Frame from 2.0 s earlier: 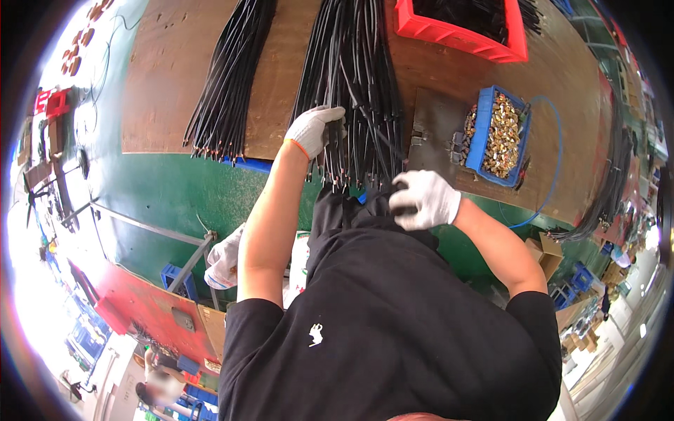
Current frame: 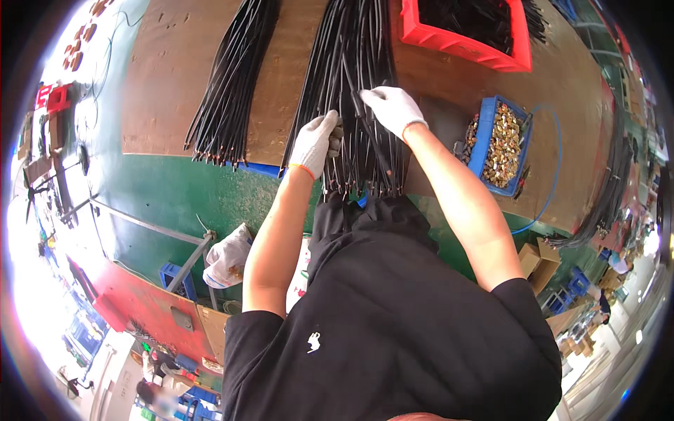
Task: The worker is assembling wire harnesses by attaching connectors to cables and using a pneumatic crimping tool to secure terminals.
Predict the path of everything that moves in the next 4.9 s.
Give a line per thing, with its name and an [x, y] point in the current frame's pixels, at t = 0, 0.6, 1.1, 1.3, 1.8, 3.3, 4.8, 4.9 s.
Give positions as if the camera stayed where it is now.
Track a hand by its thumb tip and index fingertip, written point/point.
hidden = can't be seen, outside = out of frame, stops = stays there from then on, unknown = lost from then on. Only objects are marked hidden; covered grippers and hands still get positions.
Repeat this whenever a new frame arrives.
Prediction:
left hand: [337, 113]/[345, 123] [374, 120]/[371, 128] [371, 112]/[371, 120] [374, 112]/[373, 118] [370, 122]/[373, 131] [373, 137]/[377, 143] [383, 183]/[382, 180] [380, 181]/[379, 182]
right hand: [369, 97]/[370, 98] [401, 178]/[399, 171] [416, 206]/[417, 188] [412, 207]/[411, 196] [375, 144]/[373, 145] [398, 177]/[399, 137] [359, 165]/[367, 147] [356, 160]/[368, 141]

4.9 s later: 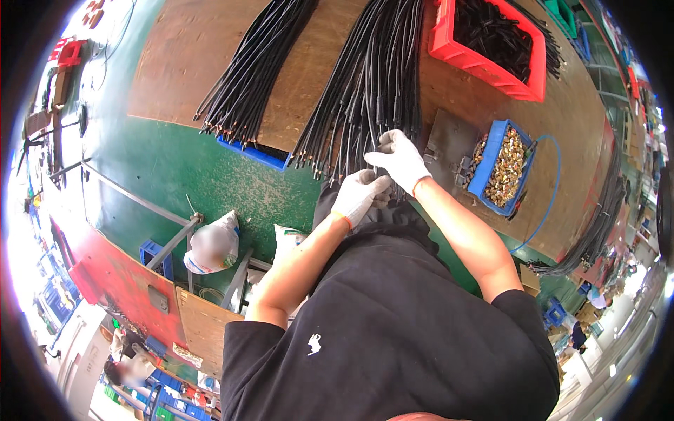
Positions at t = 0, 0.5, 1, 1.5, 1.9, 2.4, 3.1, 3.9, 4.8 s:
large bundle of black cables: [376, 89] [370, 90] [374, 85] [375, 80] [388, 84] [389, 93] [391, 91] [387, 65] [393, 52]
left hand: [391, 181]/[390, 182] [380, 184]/[371, 184] [325, 124]/[311, 112] [323, 117]/[315, 119] [358, 123]/[358, 132] [374, 130]/[370, 132] [381, 131]/[377, 129] [356, 120]/[353, 132] [352, 129]/[351, 139]
right hand: [371, 157]/[383, 142] [377, 92]/[390, 82] [423, 140]/[425, 134] [414, 153]/[418, 143] [383, 162]/[384, 149] [382, 207]/[381, 187] [379, 208]/[386, 189] [374, 100]/[379, 103] [476, 29]/[458, 37]

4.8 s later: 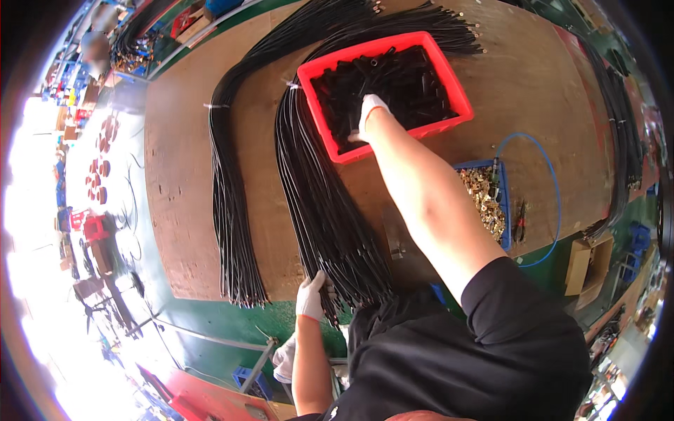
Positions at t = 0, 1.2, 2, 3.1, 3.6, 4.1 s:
large bundle of black cables: [314, 189] [313, 199] [314, 218] [310, 223] [305, 218] [307, 224]
handful of black rubber sleeves: hidden [383, 92] [373, 243] [401, 294] [370, 309] [358, 329]
left hand: [321, 276]/[326, 282] [322, 273]/[327, 280] [339, 264]/[345, 268] [334, 250]/[339, 255] [327, 256]/[332, 262] [325, 261]/[331, 268]
right hand: [362, 98]/[360, 114] [376, 84]/[379, 75] [389, 236]/[381, 223] [413, 304]/[407, 302] [377, 326]/[371, 325] [369, 347]/[359, 356]

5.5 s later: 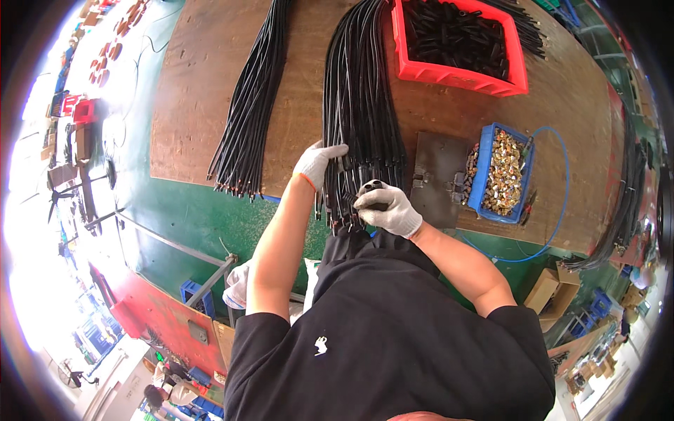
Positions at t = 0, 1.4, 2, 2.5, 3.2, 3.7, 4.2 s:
large bundle of black cables: [358, 105] [359, 109] [358, 118] [362, 125] [360, 108] [356, 110] [353, 105]
handful of black rubber sleeves: [372, 196] [372, 182] [393, 218] [405, 239] [400, 211] [396, 189] [374, 171]
left hand: [347, 147]/[348, 143] [348, 151]/[351, 158] [355, 155]/[355, 158] [360, 152]/[361, 155] [359, 156]/[363, 157] [344, 130]/[342, 129] [351, 145]/[354, 153]
right hand: [367, 214]/[361, 208] [356, 175]/[356, 177] [380, 218]/[381, 216] [395, 244]/[398, 237] [362, 175]/[371, 175] [400, 174]/[395, 180] [385, 153]/[376, 156]

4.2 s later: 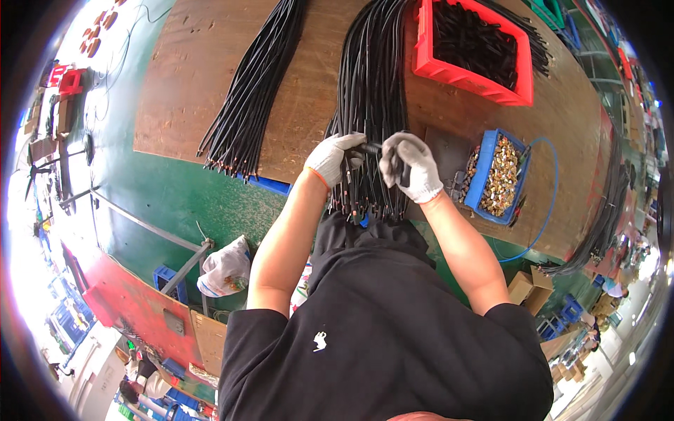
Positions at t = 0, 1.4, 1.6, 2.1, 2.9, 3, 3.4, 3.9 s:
large bundle of black cables: [372, 93] [379, 109] [376, 102] [366, 97] [372, 97] [374, 97] [374, 105] [374, 108]
handful of black rubber sleeves: [392, 160] [403, 225] [392, 192] [381, 125] [387, 153] [382, 154] [394, 191] [399, 218]
left hand: [364, 132]/[366, 141] [374, 144]/[372, 143] [378, 143]/[375, 144] [344, 136]/[342, 145] [367, 141]/[368, 142] [365, 141]/[369, 145] [359, 144]/[360, 148] [372, 149]/[372, 152]
right hand: [406, 144]/[396, 145] [393, 228]/[397, 227] [380, 181]/[381, 189] [365, 107]/[373, 121] [388, 134]/[383, 135] [376, 142]/[374, 143] [384, 194]/[387, 184] [391, 226]/[393, 214]

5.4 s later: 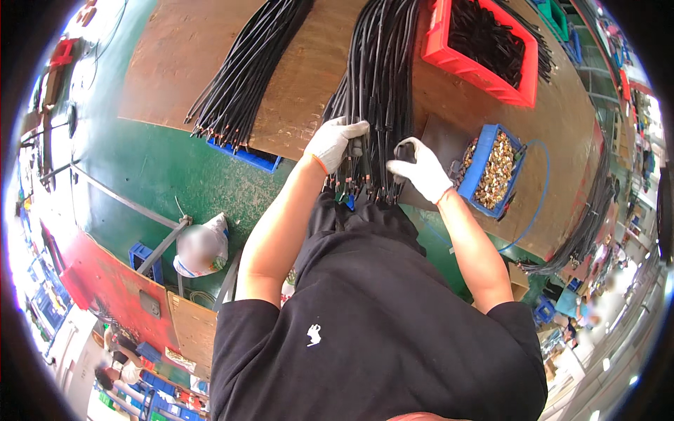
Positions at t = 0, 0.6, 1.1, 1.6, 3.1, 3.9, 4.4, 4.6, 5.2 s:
handful of black rubber sleeves: [403, 160] [410, 182] [379, 148] [382, 106] [390, 186] [358, 173] [348, 152] [343, 145] hidden
left hand: [369, 125]/[367, 130] [381, 120]/[378, 123] [371, 128]/[370, 134] [343, 117]/[347, 129] [357, 115]/[359, 121] [353, 115]/[351, 120] [348, 127]/[346, 126] [336, 126]/[341, 131] [331, 147]/[322, 148]
right hand: [393, 165]/[399, 153] [400, 197]/[408, 179] [368, 151]/[370, 145] [380, 83]/[382, 89] [385, 194]/[386, 174] [361, 175]/[352, 172] [347, 148]/[341, 151] [336, 140]/[334, 145] [348, 82]/[350, 86]

